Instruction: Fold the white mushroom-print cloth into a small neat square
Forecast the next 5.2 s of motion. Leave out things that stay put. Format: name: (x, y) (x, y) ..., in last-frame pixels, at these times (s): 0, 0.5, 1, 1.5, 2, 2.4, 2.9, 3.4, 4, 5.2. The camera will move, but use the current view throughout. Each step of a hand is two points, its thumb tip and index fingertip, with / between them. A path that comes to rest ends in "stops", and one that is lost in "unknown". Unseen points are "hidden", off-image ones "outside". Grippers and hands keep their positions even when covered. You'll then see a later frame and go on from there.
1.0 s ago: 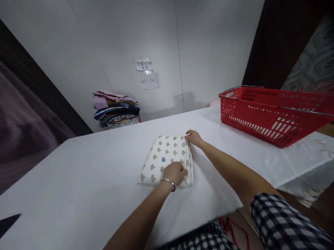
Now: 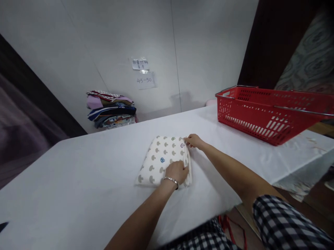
white mushroom-print cloth: (164, 158) (165, 158) (165, 158) (165, 158) (164, 159) (165, 160) (166, 159) (168, 165) (169, 166) (167, 167)
left hand: (186, 167)/(184, 171) (183, 163)/(182, 168) (188, 164)/(185, 166) (189, 166)/(185, 165) (186, 178)/(187, 173) (191, 184)/(190, 175) (169, 185)/(179, 175) (152, 199)/(156, 183) (147, 195)/(150, 186) (143, 187)/(141, 184)
right hand: (184, 139)/(187, 142) (184, 141)/(187, 144) (184, 143)/(187, 145) (184, 140)/(188, 146) (182, 143)/(185, 145) (182, 141)/(187, 140) (189, 147)/(189, 143) (202, 164)/(197, 157) (201, 165)/(193, 160) (194, 175)/(187, 164)

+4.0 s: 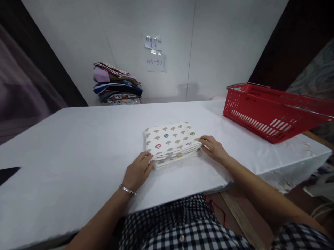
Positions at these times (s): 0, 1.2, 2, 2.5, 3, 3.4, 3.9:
left hand: (151, 163)/(154, 158) (147, 156)/(145, 155) (150, 151)/(152, 158) (148, 138)/(146, 131) (144, 134)/(147, 132) (163, 142)/(160, 134) (166, 146)/(163, 138)
right hand: (203, 147)/(196, 142) (196, 153)/(191, 144) (182, 149)/(179, 140) (181, 146)/(179, 137) (182, 146)/(178, 137) (179, 145)/(177, 137) (180, 132)/(181, 125)

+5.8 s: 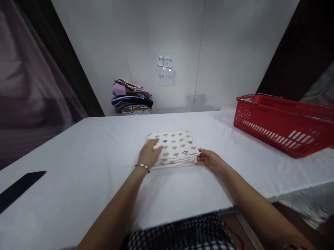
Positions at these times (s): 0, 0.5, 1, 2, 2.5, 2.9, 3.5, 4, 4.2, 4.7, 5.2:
left hand: (161, 146)/(159, 141) (191, 153)/(190, 151) (193, 155)/(193, 148) (192, 153)/(192, 152) (190, 151)/(192, 154) (192, 153)/(193, 154) (193, 154)/(193, 156) (196, 158)/(194, 159) (171, 149)/(171, 149) (145, 166)/(148, 163) (152, 170)/(153, 164)
right hand: (199, 150)/(194, 151) (197, 155)/(193, 148) (194, 157)/(191, 150) (195, 157)/(193, 150) (194, 157)/(193, 149) (195, 158)/(193, 149) (196, 158)/(193, 150) (194, 155)/(193, 152) (195, 156)/(193, 152) (194, 152)/(191, 152) (194, 155)/(193, 151)

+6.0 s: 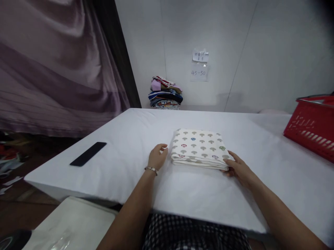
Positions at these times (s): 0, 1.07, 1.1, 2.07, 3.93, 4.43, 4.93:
left hand: (169, 151)/(170, 148) (192, 153)/(189, 144) (192, 153)/(189, 144) (190, 139)/(187, 132) (184, 149)/(181, 148) (189, 158)/(179, 147) (196, 163)/(196, 164)
right hand: (223, 158)/(227, 150) (203, 151)/(205, 142) (203, 150)/(205, 142) (194, 137)/(198, 129) (222, 149)/(223, 148) (229, 152)/(233, 146) (219, 161)/(215, 161)

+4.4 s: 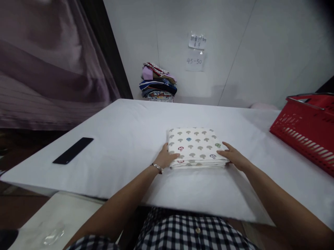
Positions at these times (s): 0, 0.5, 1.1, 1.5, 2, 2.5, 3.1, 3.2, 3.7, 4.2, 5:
left hand: (180, 155)/(170, 143) (186, 160)/(186, 161) (187, 162)/(186, 163) (189, 162)/(188, 162) (189, 164)/(189, 165) (189, 165)/(190, 165) (193, 159)/(193, 158) (199, 163)/(201, 151) (201, 180)/(206, 162) (191, 148)/(186, 138) (175, 139)/(171, 139)
right hand: (218, 150)/(223, 142) (208, 158)/(204, 158) (211, 161)/(208, 162) (211, 161)/(206, 161) (211, 165)/(207, 163) (213, 163)/(208, 162) (213, 164)/(209, 167) (213, 164)/(210, 168) (199, 142)/(198, 134) (199, 145)/(199, 137) (212, 139)/(217, 137)

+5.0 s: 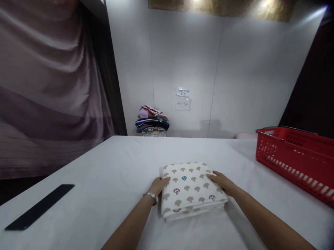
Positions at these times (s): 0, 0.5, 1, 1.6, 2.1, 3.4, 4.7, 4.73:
white mushroom-print cloth: (192, 189) (190, 185) (188, 185) (190, 187) (192, 188) (191, 192) (206, 194) (207, 195)
left hand: (170, 178)/(166, 178) (168, 170)/(166, 169) (167, 183)/(161, 182) (165, 179)/(163, 187) (166, 182)/(163, 184) (168, 188)/(165, 188) (183, 185)/(184, 193) (184, 186)/(184, 194)
right hand: (207, 174)/(212, 172) (209, 173)/(206, 169) (212, 186)/(214, 180) (214, 184)/(220, 182) (211, 184)/(216, 171) (190, 175)/(188, 167) (217, 181)/(213, 190) (218, 182)/(214, 190)

